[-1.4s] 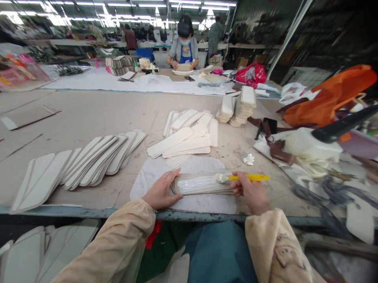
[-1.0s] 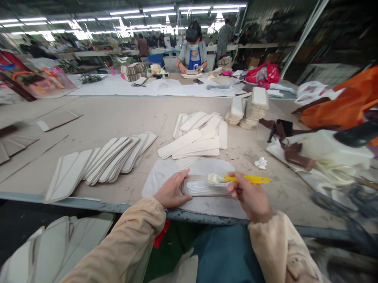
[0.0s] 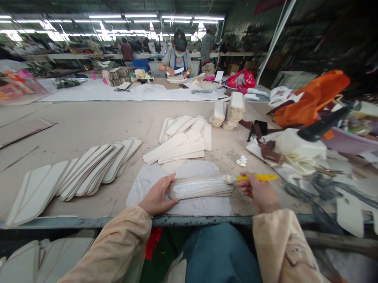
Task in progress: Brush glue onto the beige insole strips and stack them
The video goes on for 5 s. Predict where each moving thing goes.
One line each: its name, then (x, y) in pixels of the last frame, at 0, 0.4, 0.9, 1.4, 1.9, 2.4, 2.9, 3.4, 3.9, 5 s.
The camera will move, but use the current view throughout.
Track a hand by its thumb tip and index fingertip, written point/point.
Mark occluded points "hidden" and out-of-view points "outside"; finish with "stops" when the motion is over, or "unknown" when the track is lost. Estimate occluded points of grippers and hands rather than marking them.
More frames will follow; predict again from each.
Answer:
yellow-handled glue brush: (250, 178) (257, 178) (260, 179) (275, 179) (273, 179) (267, 176) (246, 175) (238, 176) (234, 175) (219, 188)
white insole strip: (165, 148) (165, 148) (165, 148) (165, 148) (168, 146) (200, 172) (204, 186) (202, 186) (200, 186) (196, 187)
left hand: (176, 200)/(176, 174) (175, 199)/(176, 175) (176, 202)/(177, 176) (163, 167)/(162, 158) (152, 158)/(151, 151) (178, 171)/(179, 172) (180, 186)/(178, 178) (179, 188)/(175, 180) (178, 187)/(176, 181) (176, 184)/(175, 182)
right hand: (244, 173)/(240, 175) (252, 172)/(247, 174) (256, 173)/(250, 175) (266, 170)/(260, 171) (263, 170)/(257, 170) (257, 172)/(259, 169) (228, 175)/(240, 171) (223, 175)/(231, 171) (222, 176)/(227, 173) (214, 189)/(212, 187)

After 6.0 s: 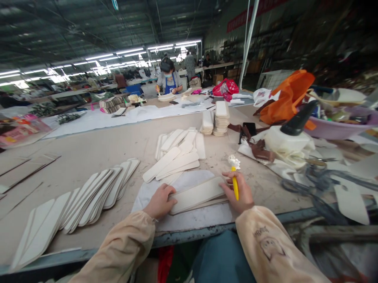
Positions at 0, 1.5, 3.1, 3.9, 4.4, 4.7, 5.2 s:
yellow-handled glue brush: (234, 182) (247, 175) hidden hidden (228, 187) (203, 192) (228, 181)
beige insole strip: (198, 196) (212, 216) (206, 211) (94, 229) (33, 239) stops
white insole strip: (198, 194) (210, 210) (208, 209) (99, 227) (34, 238) stops
left hand: (174, 200)/(175, 195) (200, 250)/(205, 231) (189, 250)/(192, 237) unknown
right hand: (221, 184)/(228, 177) (227, 175)/(240, 172) unknown

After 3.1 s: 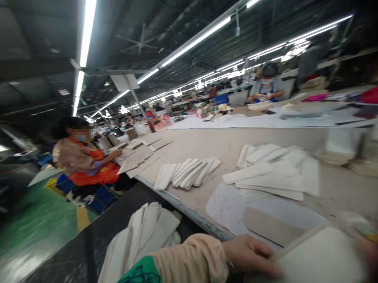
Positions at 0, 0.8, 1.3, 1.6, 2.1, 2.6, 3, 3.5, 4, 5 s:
yellow-handled glue brush: hidden hidden outside (312, 233) outside (374, 253) outside outside outside outside
beige insole strip: (319, 259) (191, 194) (163, 179) stops
white insole strip: (319, 261) (192, 194) (163, 179) stops
beige insole strip: (273, 227) (273, 227) (273, 227) (273, 227) (273, 227) (285, 220) (300, 220) (318, 226) (312, 240) (311, 232)

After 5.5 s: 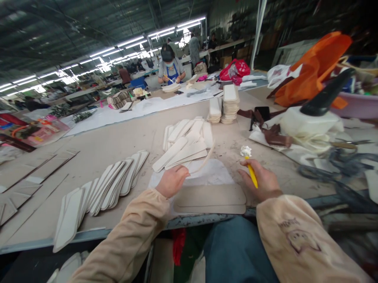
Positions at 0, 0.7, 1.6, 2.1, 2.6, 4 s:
yellow-handled glue brush: (250, 170) (247, 171) (240, 176) (231, 181) (229, 177) (244, 172)
beige insole strip: (202, 165) (221, 193) (211, 178) (203, 188) stops
thin stack of beige insole strips: (210, 199) (210, 199) (214, 185) (203, 193) (199, 192) (203, 195)
left hand: (188, 174)/(188, 178) (204, 209)/(207, 186) (199, 197)/(194, 183) (172, 202)/(171, 188) (171, 208)/(176, 205) (171, 207)/(176, 206)
right hand: (241, 170)/(242, 165) (236, 174)/(239, 167) (230, 183)/(232, 173) (225, 188)/(224, 178) (220, 174)/(219, 175) (237, 169)/(236, 173)

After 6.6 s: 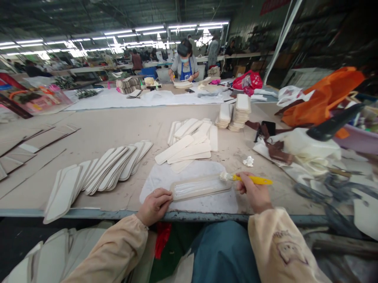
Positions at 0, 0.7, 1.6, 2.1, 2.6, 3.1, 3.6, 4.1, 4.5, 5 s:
yellow-handled glue brush: (246, 178) (266, 179) (267, 177) (247, 178) (237, 176) (234, 177) (233, 176) (232, 176) (211, 190) (235, 182)
white insole strip: (174, 149) (177, 149) (173, 149) (206, 183) (204, 184) (202, 186) stops
left hand: (170, 200)/(174, 199) (165, 162)/(164, 154) (160, 154)/(159, 149) (185, 182)/(185, 179) (180, 184)/(179, 182) (179, 186)/(178, 186) (178, 185)/(177, 186) (178, 186)/(177, 187) (177, 185)/(177, 184) (177, 185)/(176, 183)
right hand: (240, 173)/(237, 177) (258, 169)/(252, 172) (260, 169)/(258, 168) (232, 177)/(243, 173) (223, 178)/(231, 174) (220, 179)/(228, 175) (222, 179)/(227, 175) (224, 180)/(226, 175) (206, 198)/(205, 194) (227, 184)/(228, 180)

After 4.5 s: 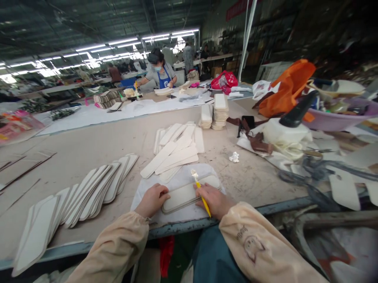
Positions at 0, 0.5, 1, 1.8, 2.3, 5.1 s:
yellow-handled glue brush: (201, 194) (224, 181) (225, 178) (244, 168) (245, 169) (229, 181)
beige insole strip: (189, 195) (189, 195) (192, 192) (203, 204) (211, 212) (22, 235)
white insole strip: (189, 193) (190, 191) (191, 190) (202, 199) (208, 208) (22, 233)
left hand: (167, 196)/(168, 195) (167, 196)/(167, 194) (166, 196)/(166, 195) (186, 229)/(188, 215) (194, 238)/(196, 228) (110, 200)/(106, 193)
right hand: (198, 203)/(196, 200) (216, 184)/(217, 180) (216, 179)/(219, 176) (227, 171)/(239, 165) (227, 170)/(238, 166) (226, 175)/(218, 176)

